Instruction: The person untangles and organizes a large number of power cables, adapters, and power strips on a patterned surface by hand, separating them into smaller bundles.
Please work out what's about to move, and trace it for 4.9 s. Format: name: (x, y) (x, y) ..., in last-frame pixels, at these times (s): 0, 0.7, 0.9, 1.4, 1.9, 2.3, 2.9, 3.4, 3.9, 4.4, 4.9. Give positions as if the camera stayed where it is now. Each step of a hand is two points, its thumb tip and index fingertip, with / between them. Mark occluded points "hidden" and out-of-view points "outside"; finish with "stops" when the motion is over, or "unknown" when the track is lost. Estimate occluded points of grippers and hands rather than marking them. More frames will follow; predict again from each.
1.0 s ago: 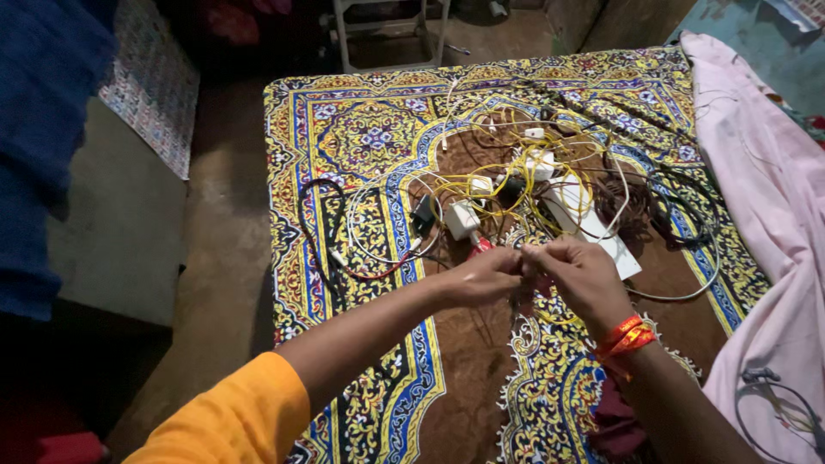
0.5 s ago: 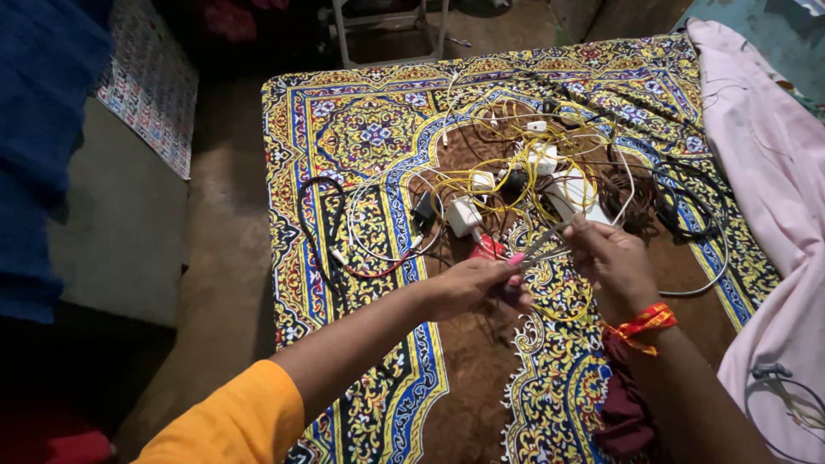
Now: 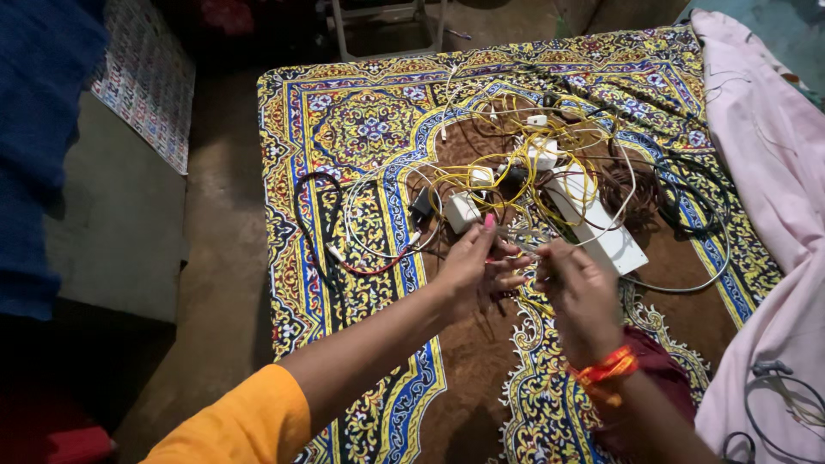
grey cable bundle: (513, 255) (487, 298) (484, 302) (479, 296) (472, 287) (503, 325) (516, 293) (507, 300) (542, 330) (502, 297) (514, 319)
left hand: (486, 221)/(497, 240) (499, 241)/(497, 262) (502, 236)/(487, 270) (466, 222)/(476, 259) (469, 233)/(474, 254) (499, 330)/(510, 305) (495, 296)/(490, 302) (493, 301)/(491, 299) (519, 334)/(511, 328) (485, 296)/(473, 299) (488, 325)/(498, 309)
right hand: (561, 245)/(541, 252) (489, 333)/(486, 329) (489, 331)/(518, 306) (473, 305)/(477, 296) (485, 307)/(486, 328) (513, 316)/(519, 342) (556, 297)/(540, 288) (517, 330)/(513, 314) (536, 304)/(519, 307) (503, 335)/(504, 326) (515, 312)/(514, 299)

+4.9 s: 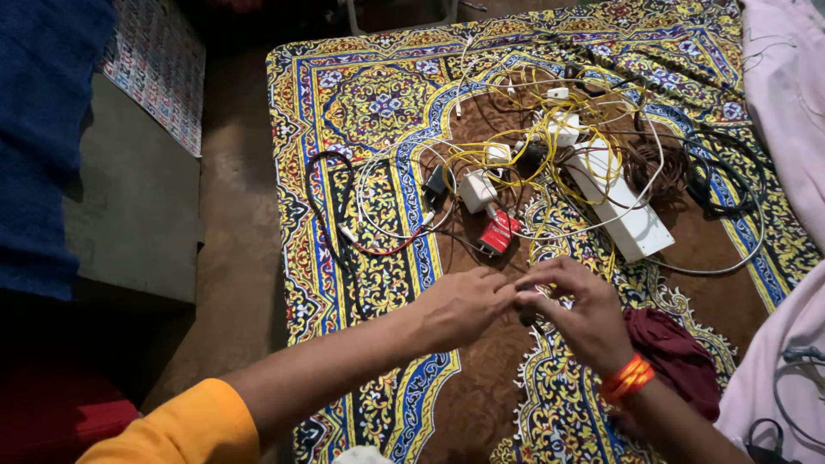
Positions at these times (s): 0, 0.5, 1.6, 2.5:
grey cable bundle: (526, 304) (539, 304) (498, 291) (509, 298)
left hand: (499, 309)/(510, 294) (517, 307)/(507, 306) (486, 300)/(489, 290) (505, 305)/(496, 307)
right hand: (527, 297)/(526, 284) (546, 289)/(526, 290) (491, 302)/(505, 291) (515, 310)/(513, 295)

